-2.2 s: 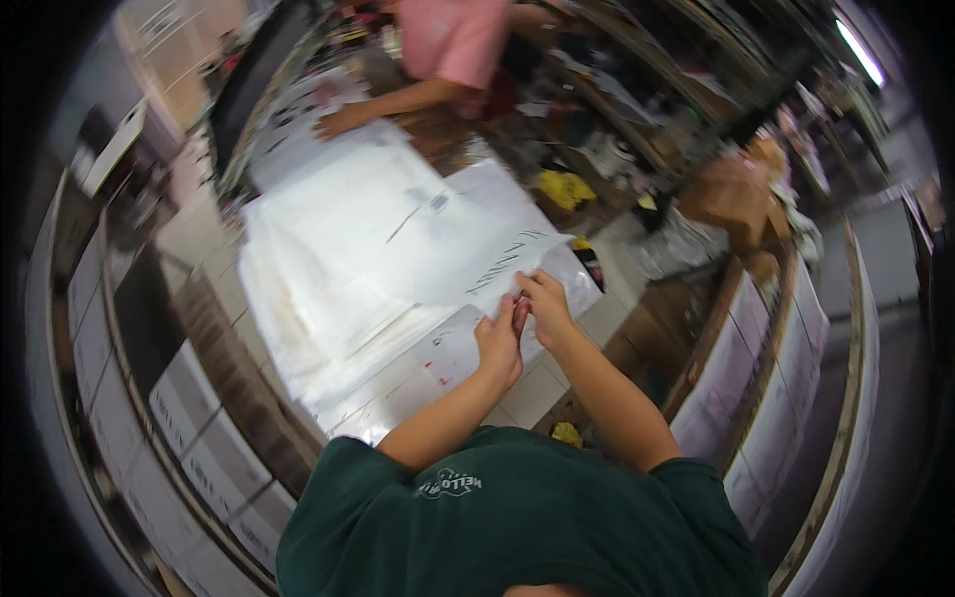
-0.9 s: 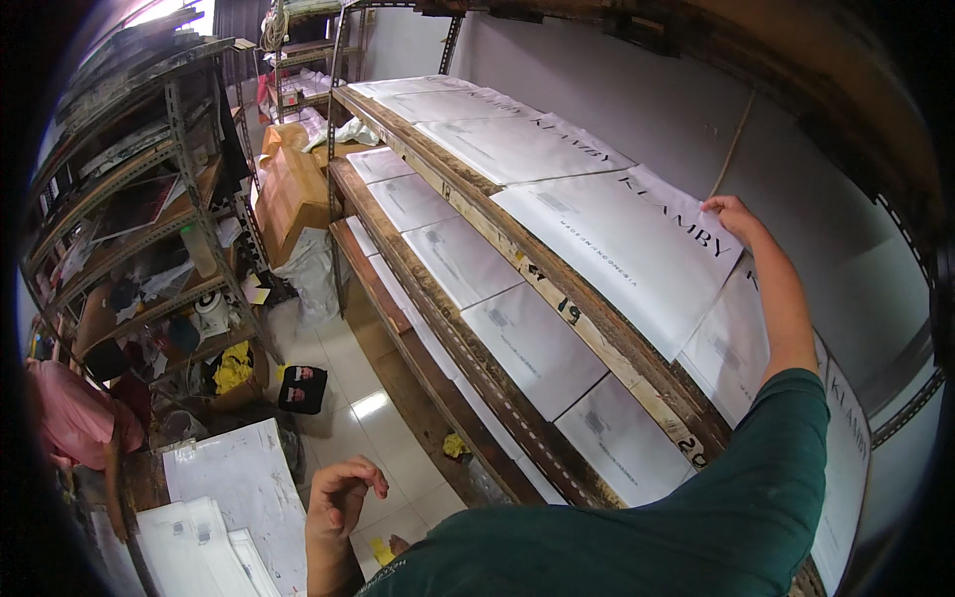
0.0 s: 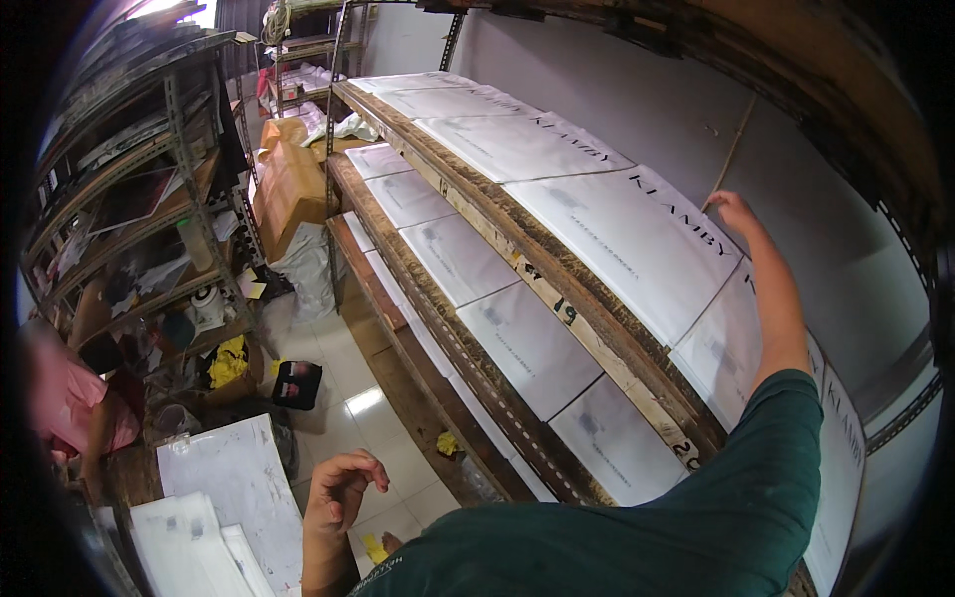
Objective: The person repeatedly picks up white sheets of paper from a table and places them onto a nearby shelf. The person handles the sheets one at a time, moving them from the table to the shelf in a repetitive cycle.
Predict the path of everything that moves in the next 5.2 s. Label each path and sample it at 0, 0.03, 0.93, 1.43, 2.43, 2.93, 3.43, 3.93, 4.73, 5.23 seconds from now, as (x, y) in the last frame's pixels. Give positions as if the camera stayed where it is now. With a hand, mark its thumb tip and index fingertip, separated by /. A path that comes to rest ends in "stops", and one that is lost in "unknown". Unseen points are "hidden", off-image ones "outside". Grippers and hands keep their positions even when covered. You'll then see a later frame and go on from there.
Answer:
white KLAMBY printed sheet: hidden hidden hidden hidden hidden hidden hidden hidden (155, 545) (214, 450)
left hand: (332, 514)/(371, 465) (330, 517)/(369, 467) (249, 562)/(248, 534) outside/(269, 587) (288, 576)/(291, 569) (285, 573)/(288, 568) (202, 596)/(203, 582) outside/(185, 582) (197, 534)/(200, 525) (349, 510)/(335, 484)
right hand: (718, 198)/(706, 193) (715, 190)/(704, 186) (230, 450)/(196, 462) (420, 433)/(417, 431) (400, 440)/(395, 433) (434, 442)/(429, 435) (423, 454)/(417, 443) (425, 449)/(421, 437) (309, 501)/(307, 494) (240, 428)/(229, 417)

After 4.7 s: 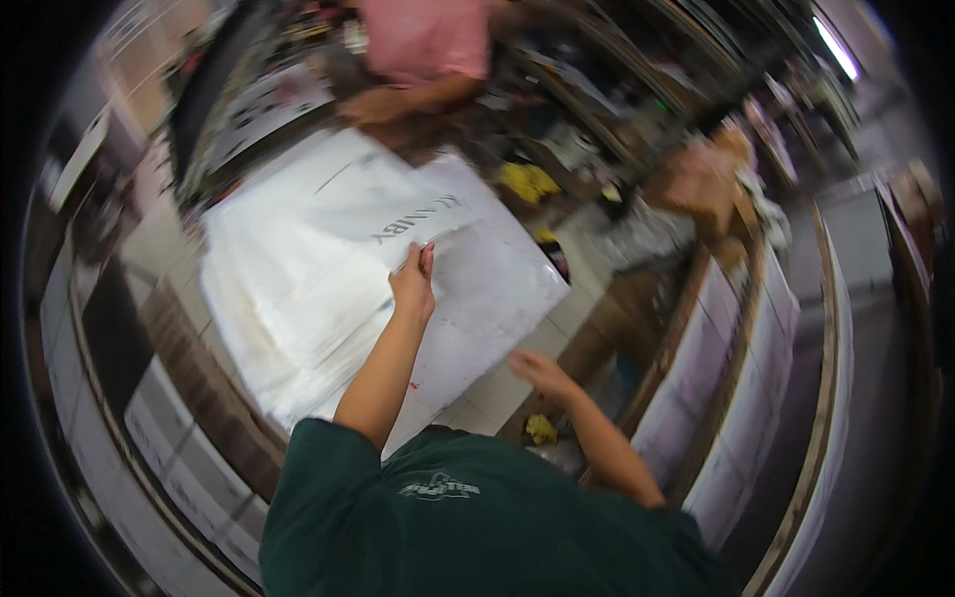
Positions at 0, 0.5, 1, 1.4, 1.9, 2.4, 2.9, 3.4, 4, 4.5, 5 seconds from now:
white KLAMBY printed sheet: (380, 201) (628, 317) (774, 595) outside outside outside stops
left hand: (408, 244)/(421, 246) (571, 440)/(587, 416) (510, 470)/(514, 450) (518, 513)/(517, 494) (511, 514)/(509, 493) (510, 512)/(509, 490) (515, 500)/(519, 481) (524, 498)/(528, 482) (546, 450)/(549, 430) (498, 400)/(489, 372) (450, 377)/(437, 357)
right hand: (514, 366)/(511, 356) (629, 319)/(630, 301) unknown

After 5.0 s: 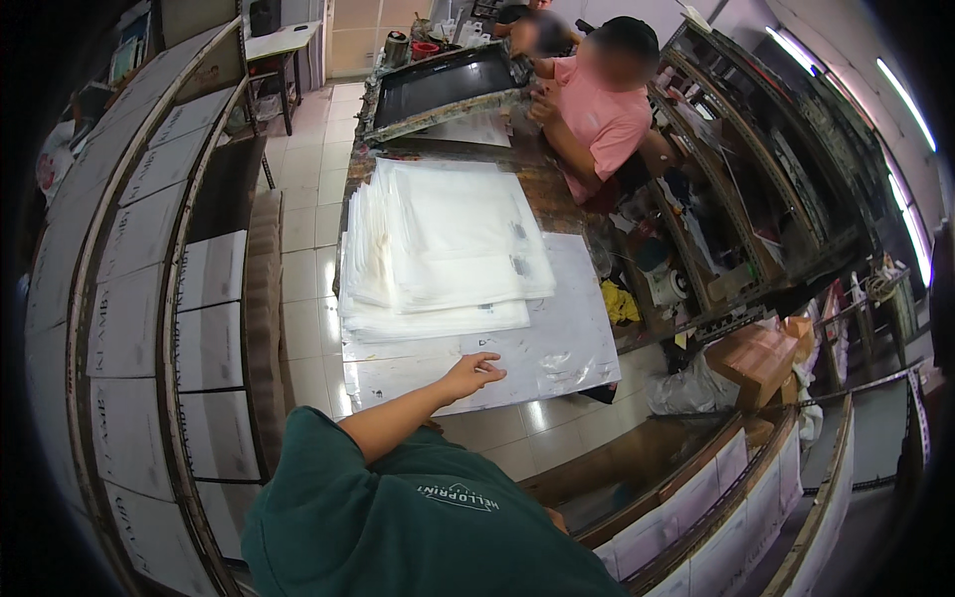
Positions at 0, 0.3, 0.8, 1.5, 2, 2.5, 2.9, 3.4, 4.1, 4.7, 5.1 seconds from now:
white KLAMBY printed sheet: (470, 130) (470, 130) (470, 130) (526, 201) (709, 410) outside hidden hidden hidden hidden hidden
left hand: (504, 373)/(499, 359) (505, 351)/(496, 340) (480, 274)/(481, 271) (497, 273)/(496, 274) (594, 393)/(597, 395) (620, 460)/(636, 514) (637, 568)/outside outside outside (582, 593)/outside (569, 418)/(578, 422)
right hand: (536, 514)/(538, 507) (547, 512)/(550, 504) (549, 523)/(553, 517) (540, 490)/(545, 481) (631, 377)/(638, 371) outside unknown

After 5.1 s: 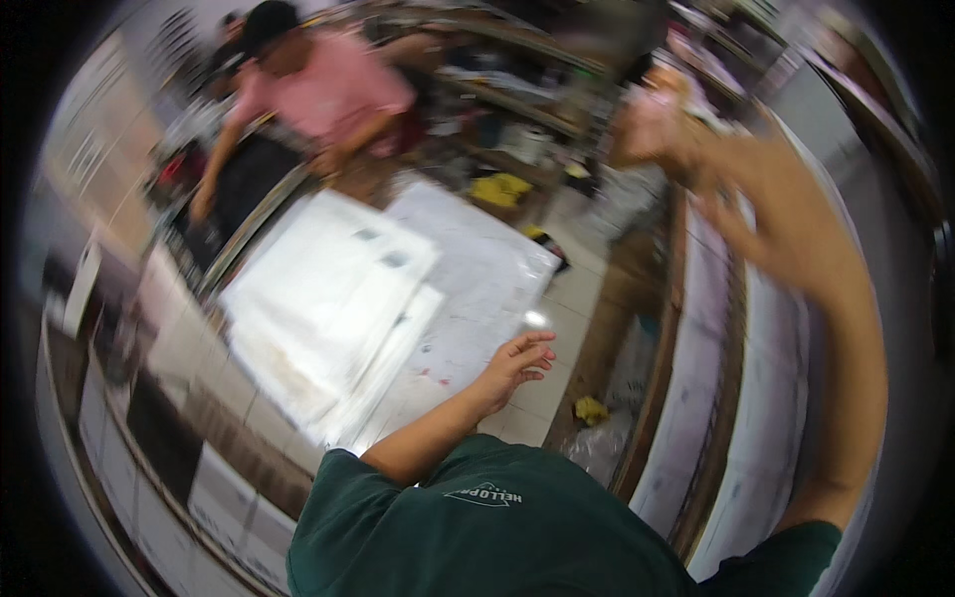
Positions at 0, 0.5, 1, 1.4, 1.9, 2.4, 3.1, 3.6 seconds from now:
white KLAMBY printed sheet: hidden hidden hidden (238, 229) (238, 229) (238, 229) (307, 244) (418, 284)
left hand: (542, 348)/(553, 339) (408, 362)/(416, 352) (409, 377)/(413, 368) (415, 373)/(417, 366) (401, 363)/(402, 356) (341, 301)/(344, 300) (379, 298)/(384, 301) (489, 361)/(486, 353)
right hand: (716, 207)/(695, 150) (554, 287)/(552, 287) (596, 322)/(593, 318) (550, 328)/(543, 320) (576, 323)/(572, 318) (588, 340)/(585, 333) (575, 371)/(571, 363) (503, 321)/(502, 318)

